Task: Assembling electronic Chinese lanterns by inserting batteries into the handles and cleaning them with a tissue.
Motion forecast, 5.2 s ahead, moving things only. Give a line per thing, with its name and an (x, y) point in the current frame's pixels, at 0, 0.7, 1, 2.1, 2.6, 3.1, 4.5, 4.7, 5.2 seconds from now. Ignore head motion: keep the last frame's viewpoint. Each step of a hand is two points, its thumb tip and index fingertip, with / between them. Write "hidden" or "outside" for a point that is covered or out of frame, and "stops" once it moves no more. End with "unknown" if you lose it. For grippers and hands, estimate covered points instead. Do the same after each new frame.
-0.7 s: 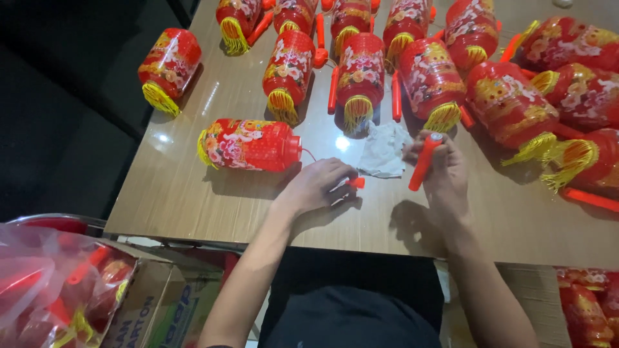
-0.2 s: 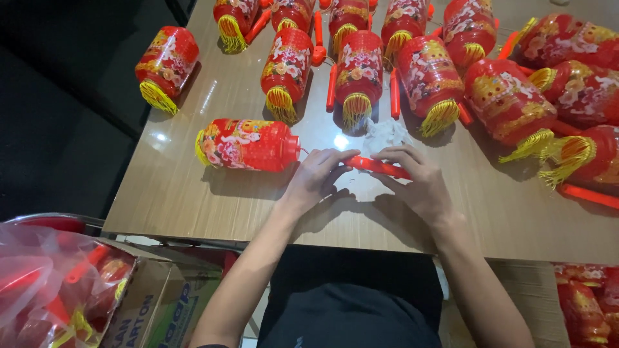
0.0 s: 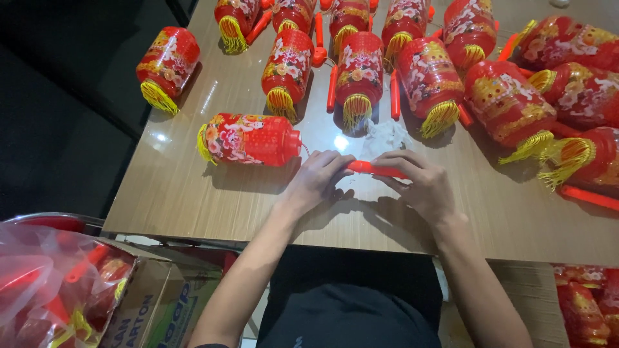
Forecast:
red floral lantern with yellow tassel: (250, 139) (250, 139) (250, 139) (250, 139) (250, 139) (250, 139) (301, 137) (329, 171) (334, 159)
red plastic lantern handle: (379, 169) (378, 172) (378, 173) (377, 170) (374, 168) (375, 167) (390, 162) (401, 172) (383, 179)
small red handle cap: (351, 165) (351, 166) (351, 165) (350, 164) (350, 163) (348, 164) (382, 145) (403, 150) (382, 159)
left hand: (352, 174)/(358, 161) (354, 175)/(362, 160) (353, 174)/(360, 160) (351, 171)/(359, 157) (351, 170)/(358, 157) (358, 174)/(360, 160) (299, 161)/(279, 121) (300, 155)/(321, 156) (347, 168)/(344, 157)
right hand: (379, 177)/(375, 162) (374, 177)/(374, 164) (371, 181)/(378, 165) (376, 178)/(380, 162) (381, 171)/(378, 167) (377, 174)/(375, 158) (397, 160)/(381, 172) (412, 169)/(387, 174) (374, 183)/(364, 186)

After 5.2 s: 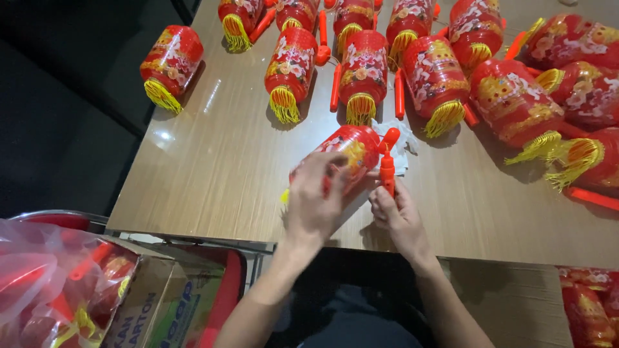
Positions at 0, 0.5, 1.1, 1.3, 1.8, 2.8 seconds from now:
red floral lantern with yellow tassel: (339, 159) (337, 157) (337, 157) (337, 157) (339, 144) (351, 174)
red plastic lantern handle: (388, 180) (372, 190) (371, 188) (382, 194) (411, 183) (403, 183)
small red handle cap: (387, 159) (367, 170) (370, 170) (383, 176) (415, 164) (406, 166)
left hand: (352, 169)/(348, 158) (372, 170)/(388, 177) (375, 165)/(387, 174) (370, 176)/(381, 176) (334, 184)/(320, 122) (338, 199)/(328, 164)
right hand: (379, 184)/(368, 187) (362, 190)/(353, 194) (371, 187)/(363, 212) (387, 197)/(369, 215) (422, 183)/(400, 199) (413, 182)/(388, 200)

